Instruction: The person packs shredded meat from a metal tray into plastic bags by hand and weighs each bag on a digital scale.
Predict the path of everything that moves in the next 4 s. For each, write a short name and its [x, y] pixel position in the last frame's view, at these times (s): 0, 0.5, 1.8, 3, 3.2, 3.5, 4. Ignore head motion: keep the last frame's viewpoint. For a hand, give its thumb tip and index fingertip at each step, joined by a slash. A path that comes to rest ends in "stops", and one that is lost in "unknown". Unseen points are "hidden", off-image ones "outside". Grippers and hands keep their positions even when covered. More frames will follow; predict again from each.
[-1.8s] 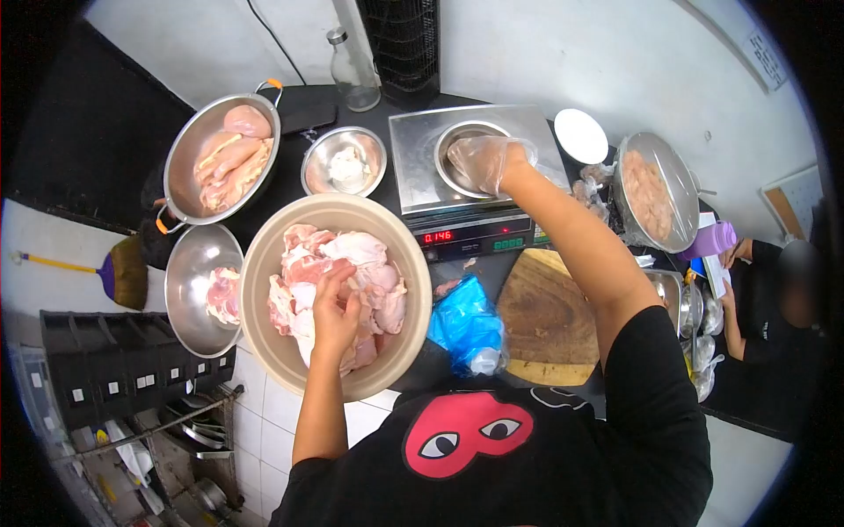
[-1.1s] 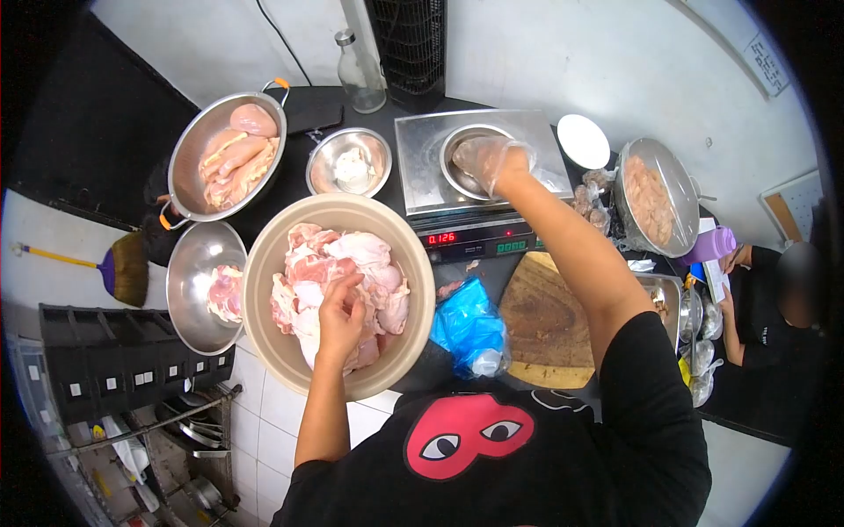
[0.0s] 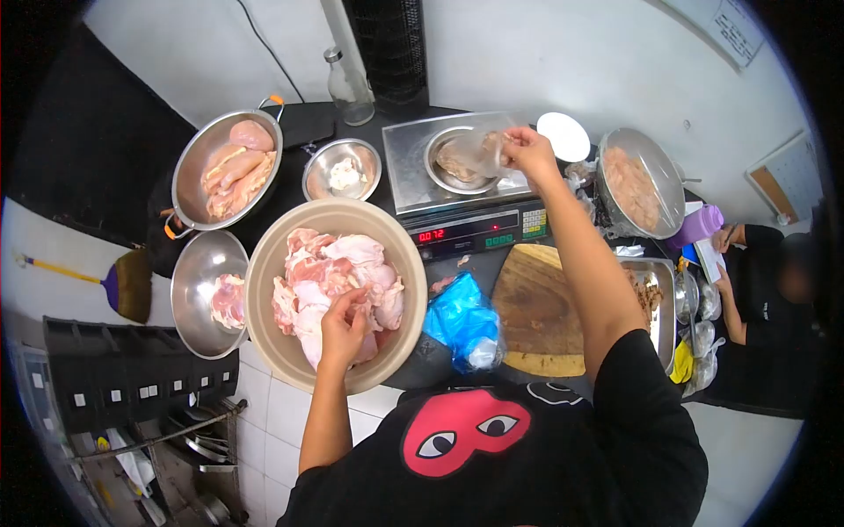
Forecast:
left hand: [361, 312]/[363, 290] [371, 332]/[372, 314] [449, 360]/[451, 343] [449, 366]/[452, 348] [446, 369]/[449, 351] [438, 368]/[441, 351] [458, 364]/[466, 346]
right hand: [500, 143]/[501, 138] [614, 236]/[615, 228] [662, 310]/[665, 296] [657, 304]/[656, 303] [658, 308]/[658, 305] [654, 317]/[653, 306] [653, 318]/[652, 310]

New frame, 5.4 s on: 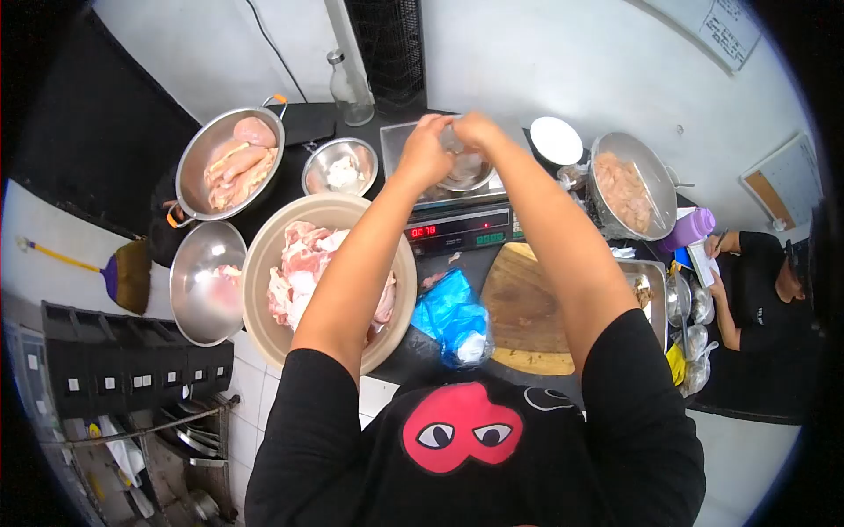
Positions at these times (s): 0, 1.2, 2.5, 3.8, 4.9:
small clear bag of shredded meat: [460, 158] [474, 170] [472, 154] [603, 387] [567, 393]
left hand: [449, 153]/[451, 120] [383, 247]/[384, 244] [459, 102]/[467, 85] [570, 415]/[591, 362] [544, 385]/[546, 374]
right hand: [448, 127]/[451, 134] [648, 324]/[649, 328] [647, 322]/[655, 309] [584, 360]/[580, 339] [585, 369]/[581, 362]

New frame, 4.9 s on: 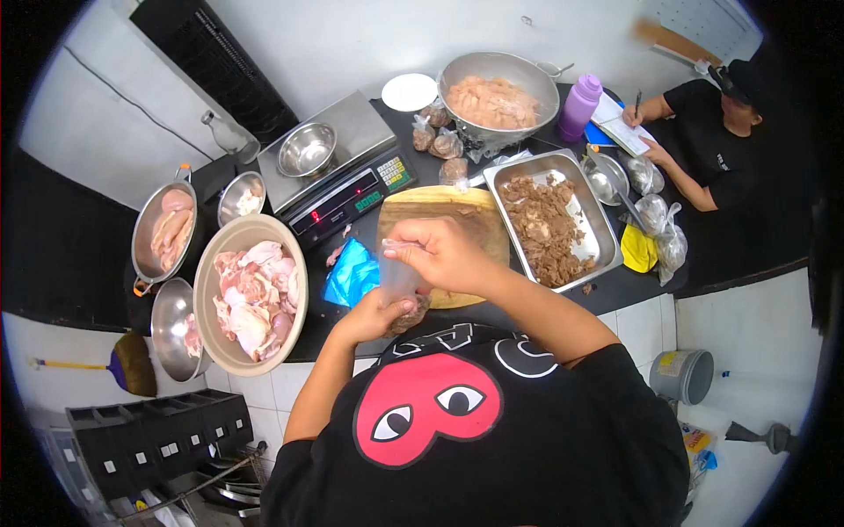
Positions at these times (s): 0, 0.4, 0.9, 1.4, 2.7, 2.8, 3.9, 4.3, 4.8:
small clear bag of shredded meat: [404, 292] [441, 263] [434, 289] [463, 288] [428, 250] [419, 241] [434, 247] [408, 217] [414, 202]
left hand: [413, 302]/[420, 292] [398, 284]/[402, 281] [394, 271]/[394, 265] [447, 295]/[449, 290] [426, 238]/[424, 235] [417, 230]/[414, 227] [434, 233]/[435, 228] [407, 227]/[401, 226] [416, 220]/[404, 212]
right hand: [391, 257]/[393, 254] [381, 294]/[350, 267] [420, 284]/[422, 289] [436, 251]/[420, 243] [412, 176]/[413, 190] [421, 176]/[421, 189] [433, 226]/[437, 232] [418, 248]/[417, 237] [422, 230]/[422, 209]

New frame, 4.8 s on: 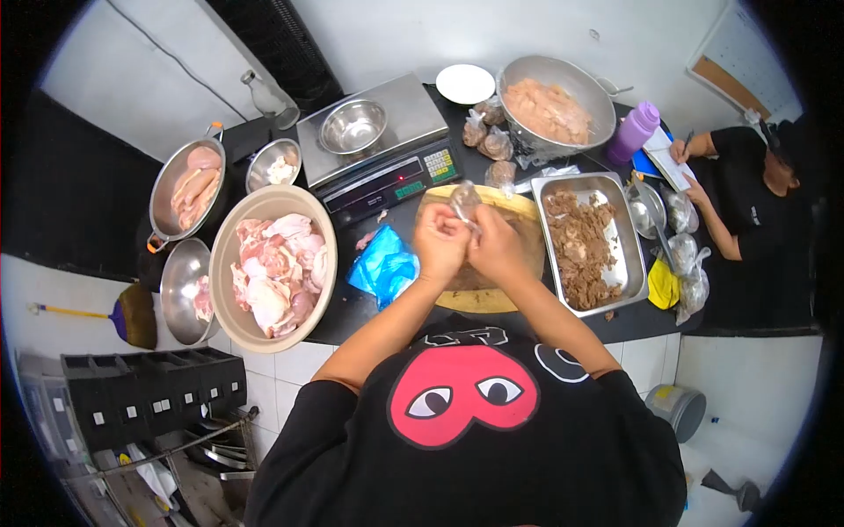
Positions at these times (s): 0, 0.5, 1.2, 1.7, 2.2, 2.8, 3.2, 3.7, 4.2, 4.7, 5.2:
small clear bag of shredded meat: [464, 204] [477, 202] [504, 173] [509, 155] stops
roll of clear plastic bags: [549, 178] [549, 178] [549, 178] [549, 178] [535, 176] [516, 195] [553, 218] [563, 245] [584, 237] [717, 264] [780, 335]
large clear plastic bag: hidden hidden hidden hidden hidden hidden hidden [524, 238] [548, 227] [685, 199] [773, 228]
left hand: [465, 224]/[455, 214] [446, 195]/[434, 183] [400, 310]/[401, 299] [398, 311]/[397, 297] [405, 316]/[406, 304] [505, 227]/[502, 218] [527, 203]/[528, 204] [532, 184]/[529, 185] [567, 182]/[563, 179] [692, 126]/[687, 133] [770, 125]/[763, 120]
right hand: [470, 236]/[474, 215] [474, 216]/[479, 188] [494, 202]/[497, 182] [558, 171]/[549, 163] [543, 172]/[540, 173] [512, 221]/[521, 211] [533, 232]/[551, 219] [555, 226]/[539, 209] [585, 221]/[556, 202] [715, 254]/[706, 226] [780, 324]/[786, 312]

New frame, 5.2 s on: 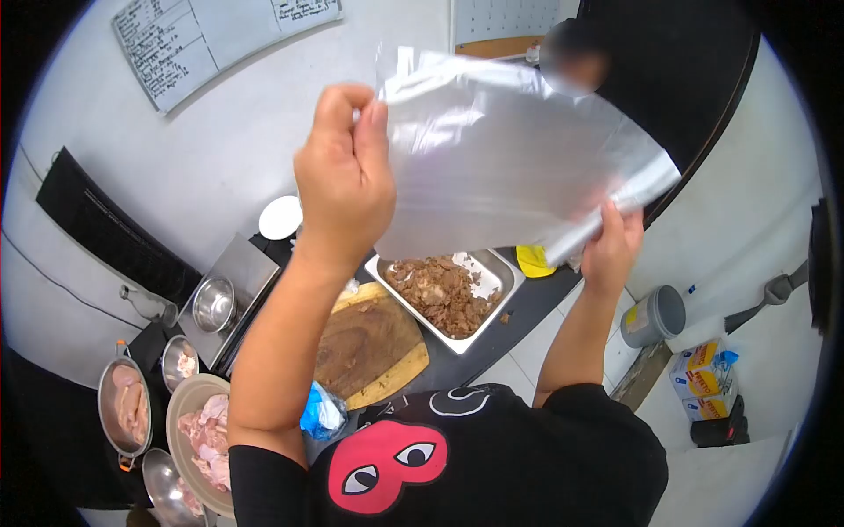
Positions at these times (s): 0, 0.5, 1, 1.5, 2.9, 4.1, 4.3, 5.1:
roll of clear plastic bags: [615, 211] [678, 271] [649, 238] [523, 227] [378, 207] stops
large clear plastic bag: [494, 158] [549, 276] [480, 248] [437, 250] [337, 366] [324, 352] [329, 352] [330, 368]
left hand: [379, 106]/[375, 110] [479, 266]/[451, 239] [398, 222]/[395, 225] [366, 219]/[367, 224] [284, 348]/[298, 360] [302, 360]/[310, 366] [307, 359]/[313, 362] [288, 378]/[295, 381]
right hand: [612, 201]/[613, 185] [682, 271]/[682, 249] [657, 230]/[659, 220] [514, 212]/[509, 207] [315, 338]/[317, 338] [319, 356]/[321, 361] [320, 359]/[322, 361] [348, 318]/[348, 328]

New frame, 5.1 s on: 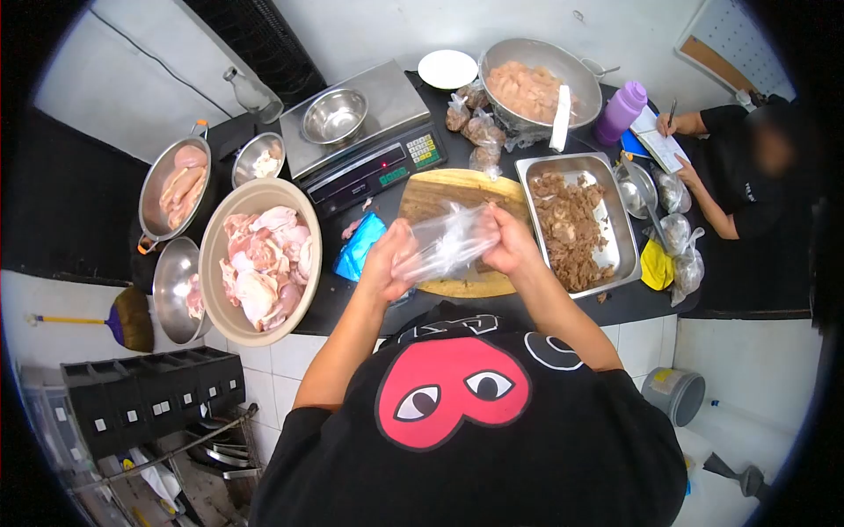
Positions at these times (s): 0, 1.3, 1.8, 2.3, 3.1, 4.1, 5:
small clear bag of shredded meat: [493, 137] [466, 146] [426, 209] [431, 204] hidden hidden [422, 193]
large clear plastic bag: [446, 244] [412, 210] [428, 201] [436, 204] [413, 202] [416, 193] [421, 192]
small knotted bag of meat: [485, 158] [485, 158] [485, 158] [472, 147] [414, 201] hidden [423, 187]
small knotted bag of meat: [479, 129] [479, 129] [479, 129] [479, 129] [479, 129] [410, 213] [407, 184]
left hand: [399, 232]/[404, 238] [382, 219]/[387, 193] [412, 222]/[411, 173] [409, 213]/[415, 170] [405, 223]/[400, 171] [399, 220]/[394, 168] [394, 213]/[398, 167]
right hand: [489, 203]/[486, 213] [469, 136]/[459, 127] [426, 219]/[431, 207] [462, 156]/[479, 137] [413, 211]/[406, 193] [411, 233]/[403, 204] [462, 135]/[460, 119]

